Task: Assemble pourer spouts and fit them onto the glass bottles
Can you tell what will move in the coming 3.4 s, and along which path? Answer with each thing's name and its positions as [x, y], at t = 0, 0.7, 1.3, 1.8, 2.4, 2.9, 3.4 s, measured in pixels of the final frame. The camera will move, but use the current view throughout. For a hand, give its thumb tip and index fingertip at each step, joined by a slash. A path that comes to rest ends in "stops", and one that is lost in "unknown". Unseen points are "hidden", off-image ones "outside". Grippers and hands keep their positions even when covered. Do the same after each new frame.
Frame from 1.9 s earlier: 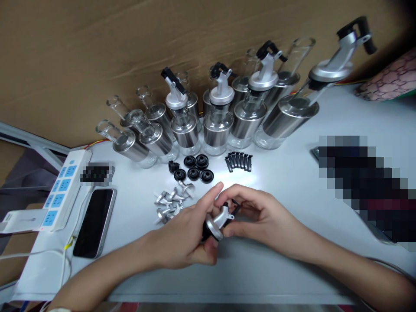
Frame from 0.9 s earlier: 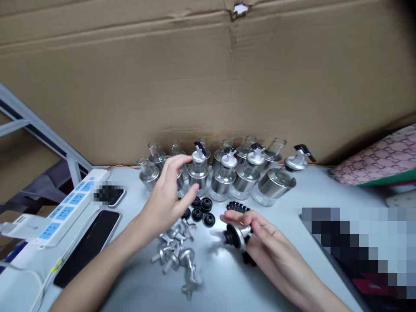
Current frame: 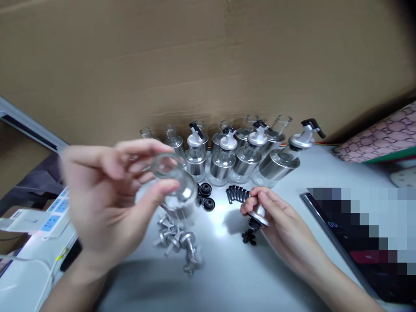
assembled silver pourer with black lever: [259, 216] [294, 219] [257, 228] [260, 236] [251, 239] [186, 169] [159, 140]
glass bottle with steel sleeve: [178, 192] [226, 226] [225, 229] [233, 237] hidden hidden [170, 164]
left hand: [175, 184]/[122, 176] [254, 250]/[232, 214] [255, 258]/[254, 227] [254, 262]/[253, 246] [257, 264]/[245, 246] unknown
right hand: [258, 188]/[251, 195] [312, 196]/[303, 194] [254, 212]/[228, 211] [263, 236]/[240, 236] [259, 245]/[233, 239] unknown

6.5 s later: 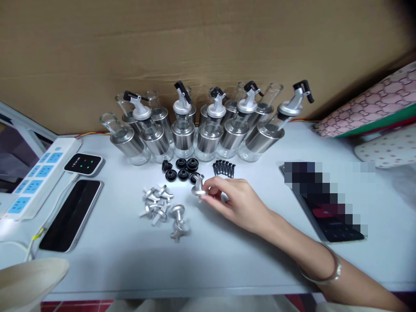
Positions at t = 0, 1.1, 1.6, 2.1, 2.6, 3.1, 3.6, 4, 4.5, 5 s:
silver spout body: [200, 188] [212, 188] [214, 188] [215, 190] [213, 191] [214, 191] [219, 200] [210, 212] stops
silver spout body: [179, 231] [179, 231] [179, 231] [182, 222] [185, 215] [194, 209] stops
silver spout body: [177, 212] [177, 212] [177, 212] [177, 212] [177, 201] [189, 195] stops
right hand: [201, 195]/[203, 194] [214, 193]/[215, 193] [215, 193]/[217, 193] [216, 196]/[219, 196] [216, 196]/[217, 198] [217, 196]/[219, 198] [224, 195]/[228, 203] [234, 188]/[236, 193] [230, 204]/[226, 201] [227, 210]/[225, 209]

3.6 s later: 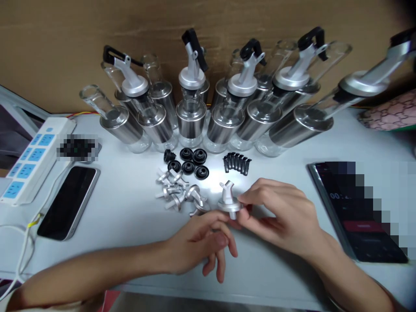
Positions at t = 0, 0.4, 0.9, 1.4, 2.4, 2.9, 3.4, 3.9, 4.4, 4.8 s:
silver spout body: [229, 201] [217, 211] [218, 209] [218, 211] [220, 218] [218, 222] [220, 226] [222, 236] stops
small black spout cap: hidden hidden hidden hidden [237, 203] [234, 209] [235, 212] [238, 223] [232, 228] [226, 219]
left hand: [230, 236]/[243, 230] [224, 221]/[222, 249] [226, 223]/[223, 246] [225, 222]/[223, 244] [234, 235]/[221, 261] [233, 239]/[215, 271] [236, 244]/[212, 276] [231, 260]/[209, 280] [228, 268]/[208, 282] [233, 264]/[216, 275]
right hand: [238, 201]/[243, 213] [253, 194]/[256, 201] [242, 206]/[237, 203] [237, 213]/[235, 211] [237, 205]/[232, 205] [234, 215]/[226, 211] [235, 208]/[236, 227] [235, 214]/[256, 238] [225, 218]/[208, 230] [220, 217]/[213, 232]

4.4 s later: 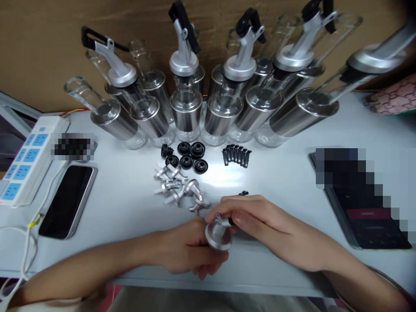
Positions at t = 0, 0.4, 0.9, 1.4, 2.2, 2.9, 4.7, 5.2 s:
silver spout body: [218, 232] [219, 230] [213, 221] [216, 222] [215, 221] [215, 220] [218, 227] [218, 224]
small black spout cap: [231, 221] [226, 213] [219, 203] [223, 205] [223, 205] [223, 203] [226, 209] [225, 204]
left hand: [229, 260]/[209, 275] [233, 257]/[216, 268] [229, 234]/[222, 258] [233, 235]/[223, 256] [232, 234]/[223, 255] [232, 234]/[223, 256] [241, 252]/[225, 260] [238, 249]/[218, 260]
right hand: [224, 212]/[207, 225] [218, 211]/[212, 226] [245, 193]/[234, 192] [243, 204]/[236, 204] [255, 176]/[246, 179] [256, 195]/[239, 193] unknown

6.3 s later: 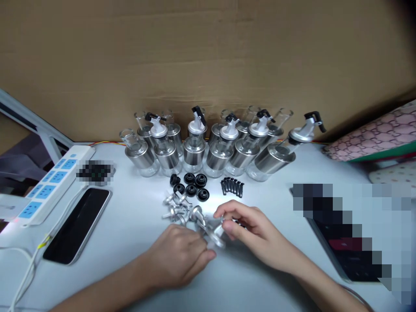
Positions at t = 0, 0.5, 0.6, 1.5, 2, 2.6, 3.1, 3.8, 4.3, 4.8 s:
silver spout body: [217, 234] [235, 202] [234, 199] [246, 199] [244, 192] [244, 201] [245, 208] [244, 217] stops
black ribbed rubber stopper: [200, 180] [200, 180] [200, 180] [201, 176] [228, 196] [233, 206] [236, 210] [232, 220] stops
left hand: [214, 252]/[198, 267] [176, 190]/[180, 185] [180, 197]/[186, 187] [201, 176]/[197, 174] [227, 207]/[232, 190] [226, 215]/[239, 212] [233, 219]/[239, 210] [231, 229]/[252, 208] [229, 228]/[246, 211] [233, 226]/[240, 211]
right hand: [220, 222]/[212, 223] [244, 194]/[237, 197] [244, 193]/[237, 194] [256, 191]/[249, 193] [254, 187]/[247, 187] [250, 194]/[243, 195] [249, 200]/[242, 202] [245, 206]/[241, 211] stops

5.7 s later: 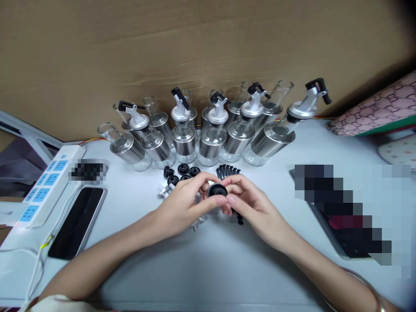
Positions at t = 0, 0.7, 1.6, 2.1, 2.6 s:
silver spout body: [213, 186] [209, 197] [221, 218] [221, 214] [217, 200]
black ribbed rubber stopper: [217, 192] [216, 201] [218, 210] [219, 208] [225, 202]
left hand: [223, 195]/[223, 186] [215, 208]/[214, 195] [213, 219]/[206, 211] [214, 216]/[208, 207] [225, 214]/[227, 195]
right hand: [223, 193]/[222, 188] [219, 209]/[219, 197] [223, 221]/[224, 208] [219, 219]/[225, 206] [220, 211]/[224, 195]

